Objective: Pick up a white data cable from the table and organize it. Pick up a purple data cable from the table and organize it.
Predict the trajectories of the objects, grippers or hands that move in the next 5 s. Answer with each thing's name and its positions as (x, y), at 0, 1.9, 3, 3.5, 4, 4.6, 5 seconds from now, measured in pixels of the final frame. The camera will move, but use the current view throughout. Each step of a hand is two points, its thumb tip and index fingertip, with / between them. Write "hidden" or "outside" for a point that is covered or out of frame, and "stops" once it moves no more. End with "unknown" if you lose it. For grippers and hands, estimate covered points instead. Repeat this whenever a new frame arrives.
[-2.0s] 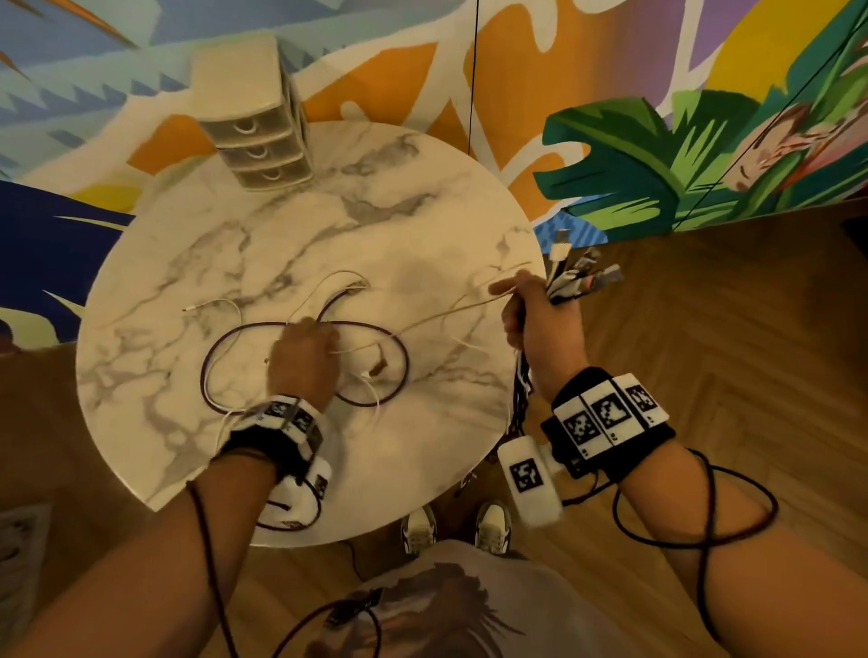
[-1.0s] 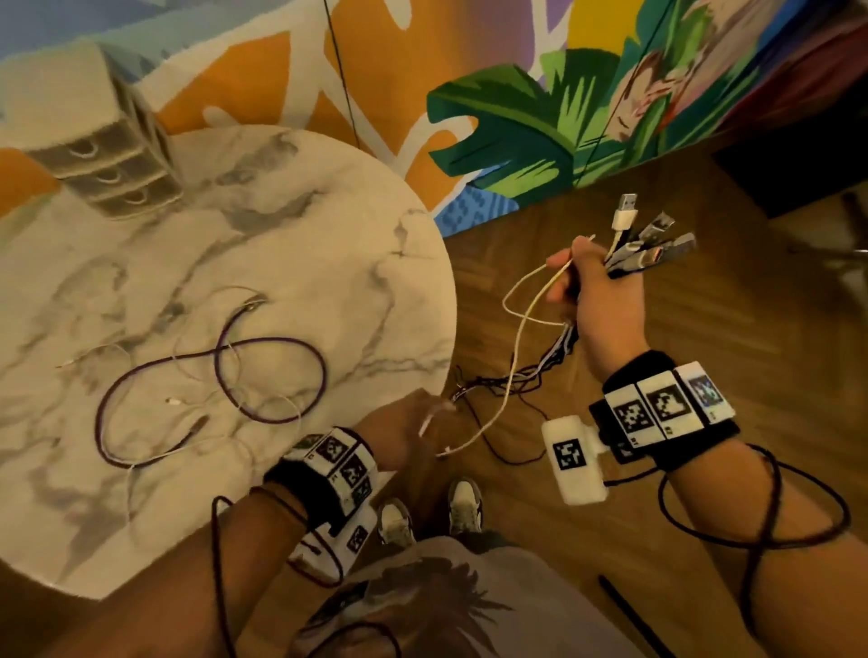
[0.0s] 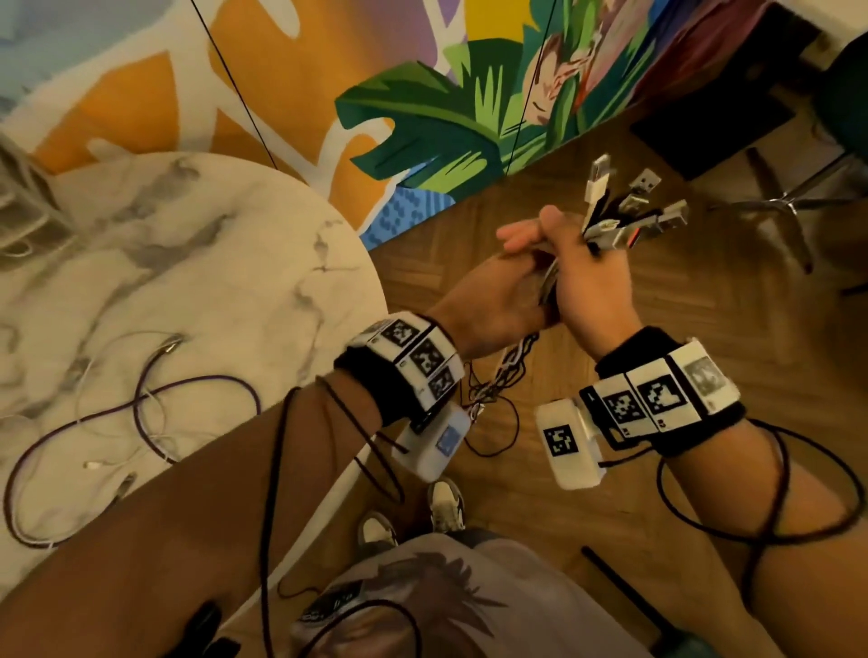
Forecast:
bundle of USB cables: (591, 241) hidden (476, 236) (431, 378) (398, 312) (355, 338) (305, 364)

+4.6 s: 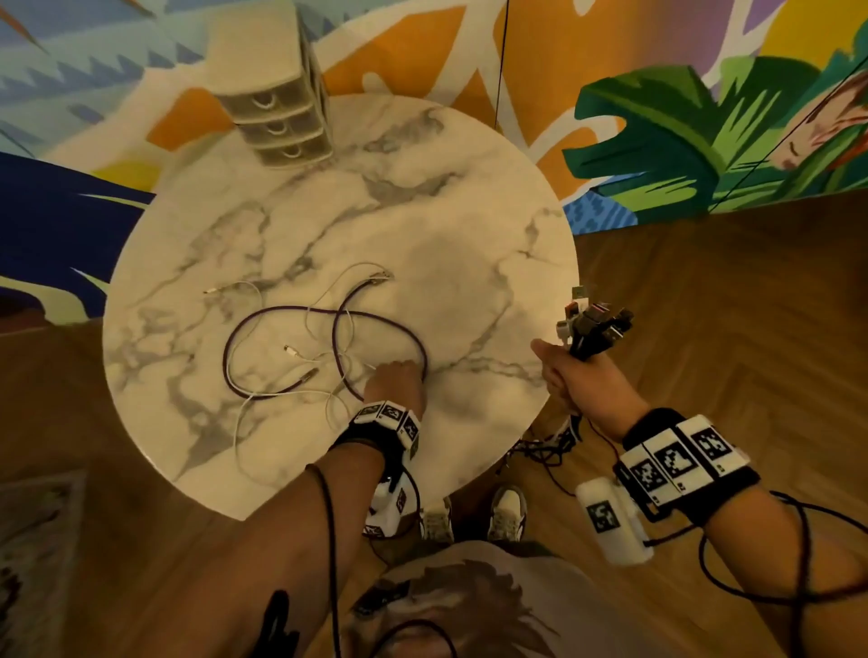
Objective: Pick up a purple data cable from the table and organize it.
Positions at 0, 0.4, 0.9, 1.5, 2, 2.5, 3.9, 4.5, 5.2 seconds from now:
bundle of USB cables: (586, 343) (511, 344) (580, 309) (529, 310) (536, 328) (538, 324) (557, 292) (592, 279) (658, 267)
purple data cable: (323, 311) (369, 326) (439, 321) (348, 295) (353, 294) (369, 296) (373, 320) (486, 240) (544, 297)
left hand: (419, 380)/(410, 371) (477, 372)/(466, 367) (348, 333)/(342, 339) (454, 308)/(451, 299) (494, 271)/(502, 270) (523, 286)/(533, 299) (517, 318)/(502, 322) (465, 274)/(448, 284) (504, 318)/(489, 331)
right hand: (535, 339)/(565, 375) (474, 353)/(477, 380) (542, 305)/(524, 324) (486, 300)/(473, 322) (492, 318)/(490, 337) (495, 320)/(502, 355) (516, 282)/(496, 296) (546, 251)/(514, 254) (609, 238)/(597, 269)

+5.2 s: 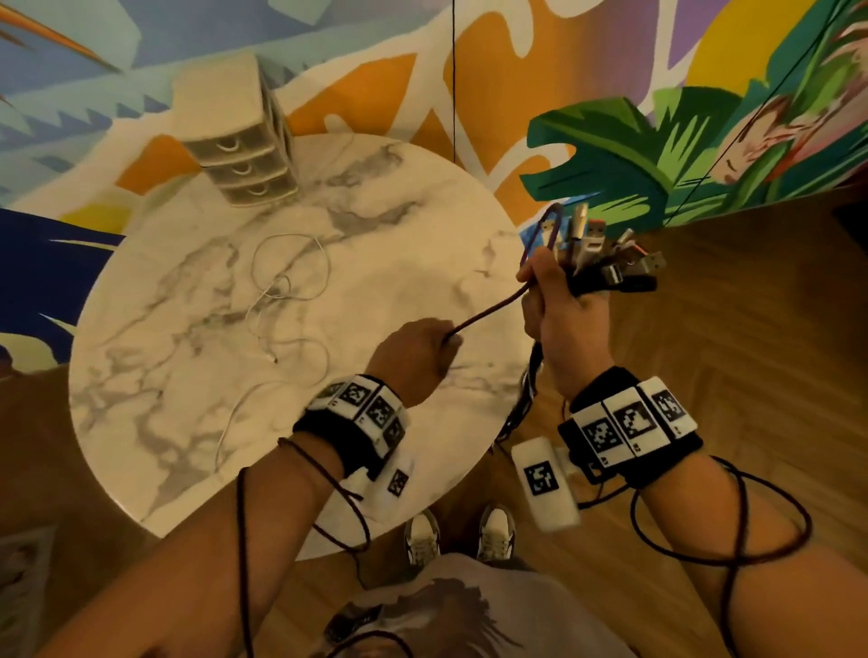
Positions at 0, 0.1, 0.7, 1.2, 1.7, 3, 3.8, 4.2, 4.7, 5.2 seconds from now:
bundle of USB cables: (580, 277) (609, 269) (682, 270) (680, 266) (726, 289) (800, 297) hidden hidden (769, 307) (690, 308)
purple data cable: (488, 311) (473, 309) (492, 311) (536, 353) (615, 325) hidden hidden hidden hidden hidden
left hand: (458, 333)/(447, 347) (409, 337)/(400, 354) (363, 316)/(359, 316) (430, 433)/(432, 427) (609, 361)/(610, 399) (746, 350)/(756, 351) unknown
right hand: (538, 254)/(528, 282) (570, 241)/(557, 269) (653, 225)/(621, 252) (656, 225)/(627, 253) (700, 245)/(660, 269) (734, 257)/(719, 300) unknown

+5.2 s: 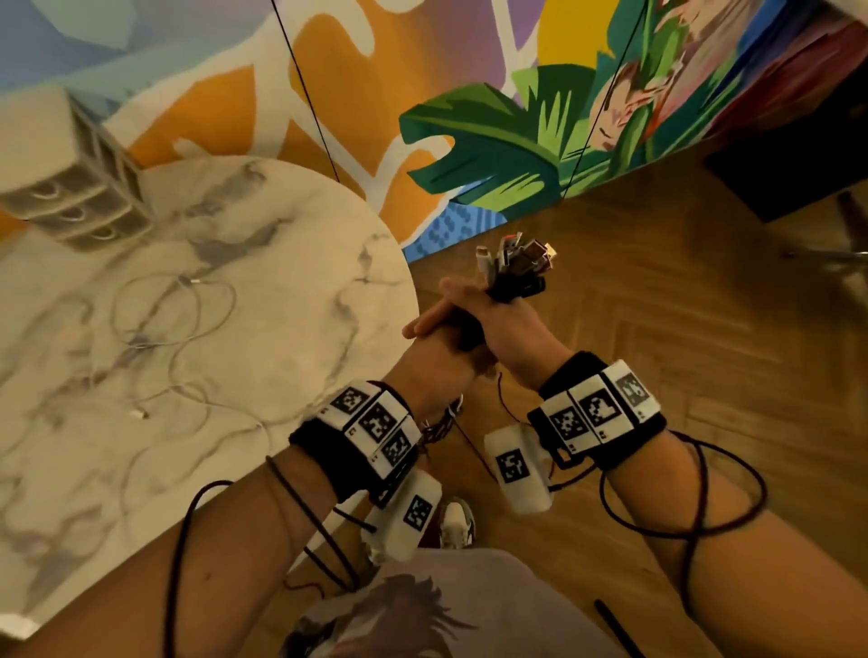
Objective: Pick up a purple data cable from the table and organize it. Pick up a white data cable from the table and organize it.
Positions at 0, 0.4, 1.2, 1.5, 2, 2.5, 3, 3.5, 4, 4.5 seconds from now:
bundle of USB cables: (502, 290) (469, 293) (393, 407) (363, 439) (356, 367) (338, 384) (351, 379) (310, 357) (296, 341) (318, 324)
white data cable: (165, 346) (165, 346) (165, 346) (165, 346) (165, 346) (165, 346) (169, 372) (194, 398) (242, 440) (268, 461)
left hand: (495, 339)/(485, 325) (455, 251)/(470, 242) (417, 285)/(418, 274) (396, 301)/(386, 311) (148, 532)/(166, 484) (141, 429)/(125, 418) (150, 389)/(157, 391) (182, 364)/(189, 370) (230, 325)/(239, 333) (275, 375)/(279, 332)
right hand: (446, 283)/(426, 333) (425, 280)/(420, 327) (378, 339)/(364, 322) (339, 353)/(335, 361) (317, 369)/(331, 384) (302, 388)/(313, 401) (307, 385)/(324, 387) (268, 363)/(259, 372) (253, 353)/(250, 361) (262, 306)/(251, 345)

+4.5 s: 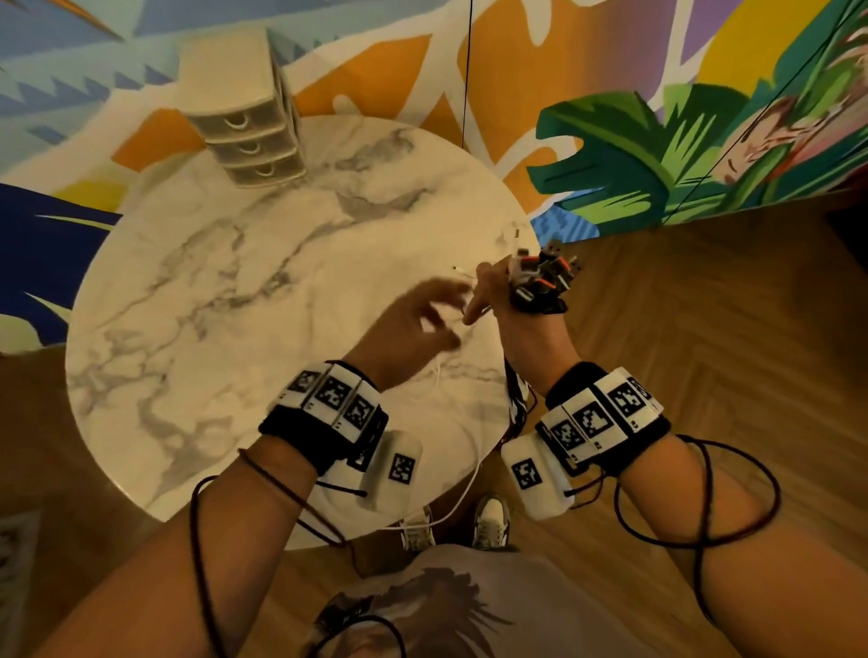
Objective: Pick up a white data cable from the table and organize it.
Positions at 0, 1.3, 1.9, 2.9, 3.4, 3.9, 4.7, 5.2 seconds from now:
bundle of USB cables: (537, 296) (508, 255) (565, 237) (656, 241) (680, 275) (779, 326) outside outside
white data cable: (454, 414) (419, 385) (417, 325) (491, 330) (418, 377) (561, 387) (682, 291) (666, 288)
left hand: (461, 334)/(474, 295) (446, 276)/(444, 288) (403, 273)/(413, 290) (469, 355)/(466, 368) (386, 401)/(383, 378) (548, 403)/(548, 401) (612, 240)/(624, 263) (589, 271)/(605, 288)
right hand: (479, 267)/(471, 301) (463, 245)/(462, 278) (526, 233)/(518, 262) (606, 219)/(592, 243) (635, 246)/(621, 256) (735, 291)/(710, 303) outside outside

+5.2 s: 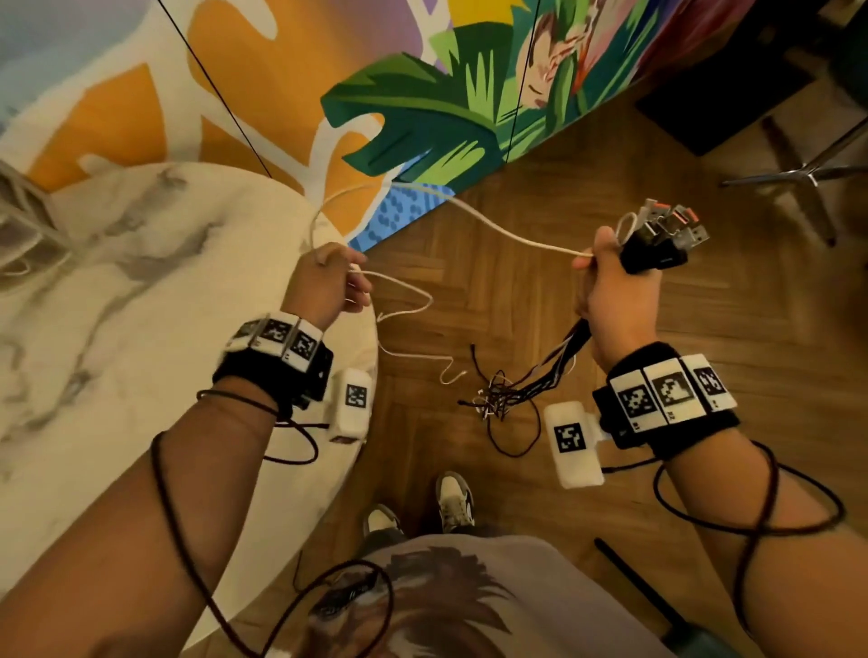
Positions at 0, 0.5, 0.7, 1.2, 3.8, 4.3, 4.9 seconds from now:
bundle of USB cables: (646, 254) (653, 245) (622, 258) (611, 267) (297, 268) (199, 222) (181, 253)
white data cable: (346, 265) (389, 345) (442, 344) (454, 314) hidden hidden hidden
left hand: (348, 257)/(366, 268) (394, 371)/(401, 374) (432, 368)/(432, 330) (428, 344)/(423, 328) (213, 132)/(161, 141) (230, 139)/(209, 212) (89, 174)/(114, 231)
right hand: (603, 231)/(592, 251) (607, 220)/(583, 245) (578, 232)/(558, 269) (563, 242)/(561, 291) (502, 410)/(510, 405) (438, 368)/(439, 337) (358, 386)/(367, 392)

